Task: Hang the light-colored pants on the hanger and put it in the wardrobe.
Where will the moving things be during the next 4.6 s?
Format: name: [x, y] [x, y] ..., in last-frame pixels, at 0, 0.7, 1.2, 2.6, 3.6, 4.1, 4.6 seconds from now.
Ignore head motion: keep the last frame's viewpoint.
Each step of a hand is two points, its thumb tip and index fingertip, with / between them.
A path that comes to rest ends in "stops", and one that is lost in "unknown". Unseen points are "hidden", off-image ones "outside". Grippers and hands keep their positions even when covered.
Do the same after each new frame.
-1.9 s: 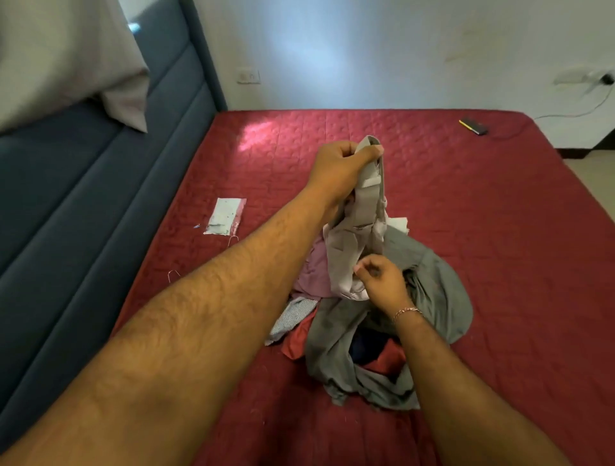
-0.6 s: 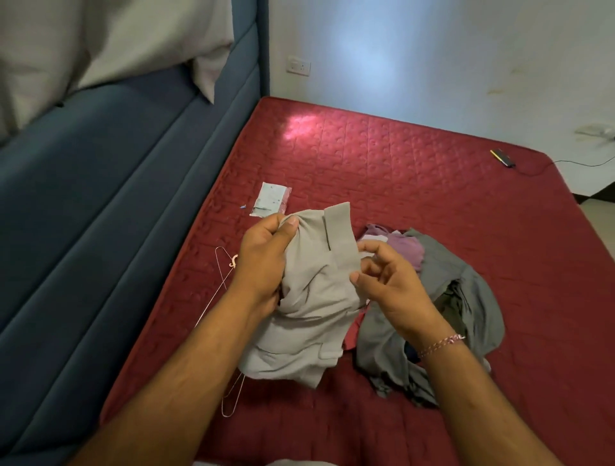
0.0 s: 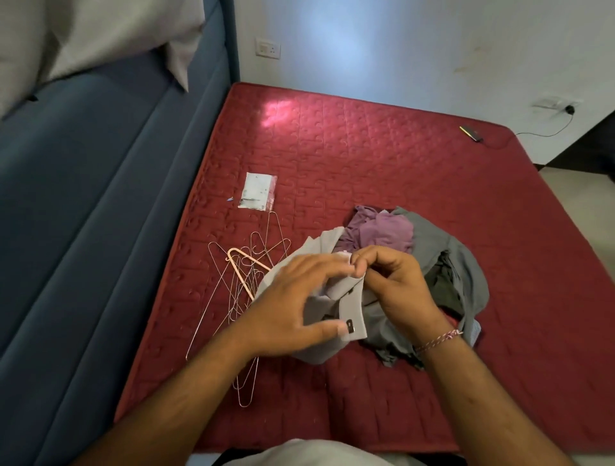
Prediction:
light grey pants: [322, 298] [368, 309] [413, 295] [443, 281] [323, 293] [298, 289] [285, 289]
left hand: [346, 319]/[352, 265] [391, 278]/[389, 271] [414, 280]/[402, 279] [441, 242]/[447, 250] [348, 233]/[347, 245] [316, 222]/[318, 236] [277, 225]/[281, 239]
right hand: [355, 273]/[356, 274] [387, 301]/[390, 260] [465, 239]/[457, 244] [456, 246]/[452, 241] [341, 273]/[349, 245] [326, 271]/[321, 257] [329, 280]/[323, 273]

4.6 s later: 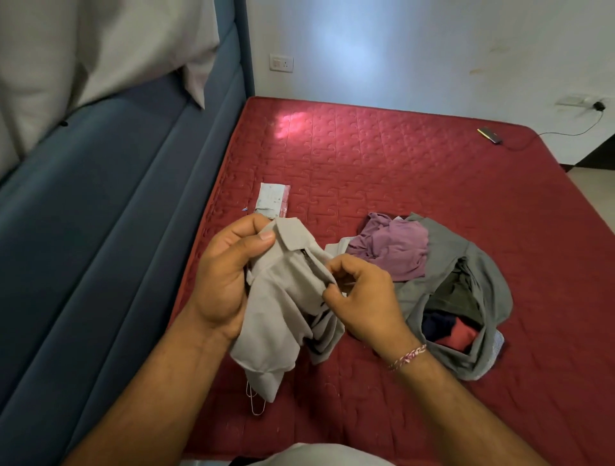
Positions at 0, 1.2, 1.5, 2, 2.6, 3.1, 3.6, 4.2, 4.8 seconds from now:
light grey pants: [286, 298] [315, 306] [351, 296] [393, 260] [421, 188] [427, 195] [454, 210] [461, 46] hidden
left hand: [275, 236]/[278, 249] [341, 254]/[340, 258] [312, 275]/[293, 273] [300, 251]/[294, 242] [310, 102]/[325, 71] [491, 71]/[478, 45] outside outside unknown
right hand: [332, 289]/[326, 281] [370, 294]/[375, 287] [438, 261]/[429, 263] [531, 207]/[527, 207] outside [593, 67]/[610, 33] outside outside unknown

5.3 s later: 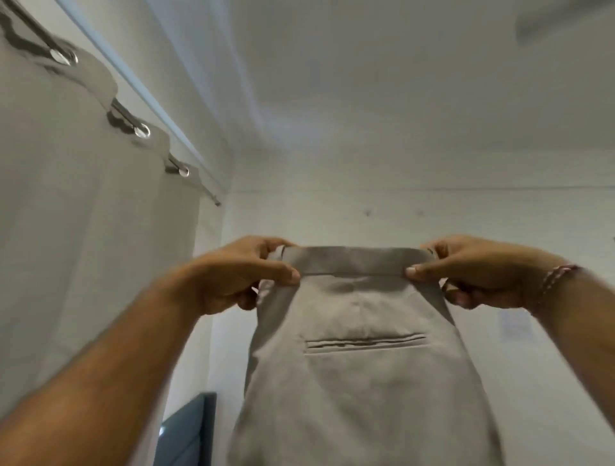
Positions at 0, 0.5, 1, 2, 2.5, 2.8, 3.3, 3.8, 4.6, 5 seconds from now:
light grey pants: [360, 365] [370, 409] outside outside outside stops
left hand: [299, 284]/[303, 268] [335, 311]/[328, 289] outside unknown
right hand: [410, 276]/[418, 284] [415, 312]/[413, 298] outside unknown

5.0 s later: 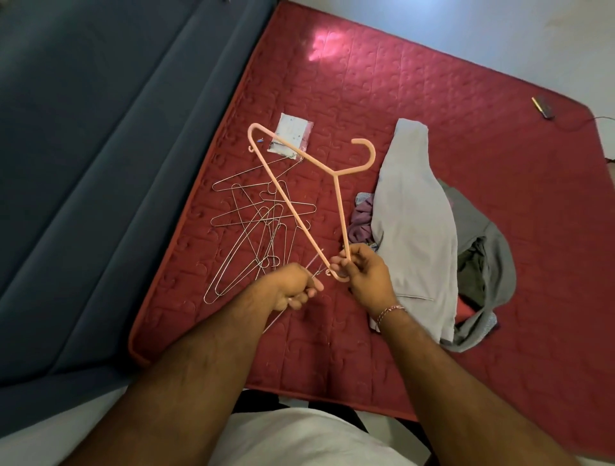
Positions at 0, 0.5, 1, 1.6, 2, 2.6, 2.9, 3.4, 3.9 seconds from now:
peach plastic hanger: [315, 192] [344, 187] [345, 258] [416, 318] [425, 338] [414, 326] [411, 323] [416, 300] [422, 233]
metal wire hanger: [296, 288] [313, 287] [212, 241] [209, 249] stops
left hand: [305, 286]/[317, 292] [309, 273]/[320, 274] [274, 266]/[258, 222] [362, 345]/[379, 299] [384, 367]/[390, 326] [382, 360]/[388, 320] [379, 361]/[384, 320] [392, 340]/[393, 298] [385, 266]/[395, 228]
right hand: [347, 261]/[342, 258] [350, 268]/[349, 264] [410, 303]/[397, 299] [477, 341]/[469, 334] [439, 362]/[440, 356] [429, 334]/[441, 334] [428, 332]/[444, 327] [456, 309]/[459, 303] [479, 300]/[484, 290]

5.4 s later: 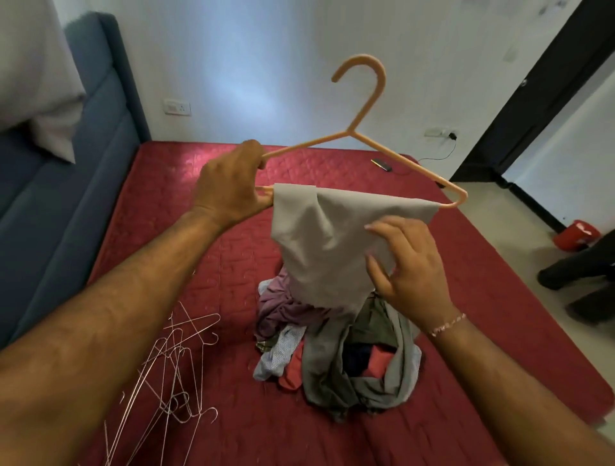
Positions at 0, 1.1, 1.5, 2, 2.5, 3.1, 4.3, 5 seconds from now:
light grey pants: [336, 245] [340, 278] [336, 288] [291, 289] [246, 283] outside hidden hidden
peach plastic hanger: [354, 159] [355, 170] [364, 179] [301, 169] [234, 191] hidden hidden hidden
left hand: [277, 187]/[256, 168] [269, 226]/[269, 198] [282, 232]/[281, 223] [225, 181]/[188, 204] [131, 253]/[54, 308] unknown
right hand: [368, 252]/[373, 226] [298, 225]/[294, 223] [301, 225]/[292, 218] [351, 230]/[351, 230] [351, 185]/[343, 185] unknown

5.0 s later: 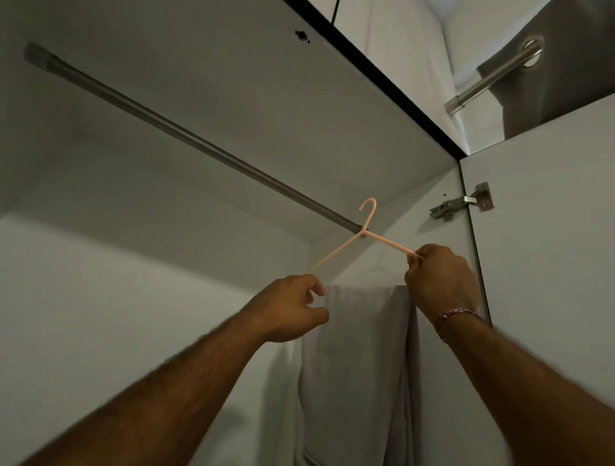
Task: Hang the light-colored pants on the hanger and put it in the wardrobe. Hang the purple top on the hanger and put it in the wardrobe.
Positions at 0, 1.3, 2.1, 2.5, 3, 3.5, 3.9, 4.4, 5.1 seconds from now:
light grey pants: [357, 375] [336, 385] hidden hidden hidden hidden hidden hidden hidden
peach plastic hanger: [365, 252] [336, 260] hidden hidden hidden hidden hidden hidden hidden
left hand: [327, 309]/[325, 288] [336, 333]/[335, 307] unknown
right hand: [413, 253]/[414, 264] [387, 269]/[389, 265] unknown

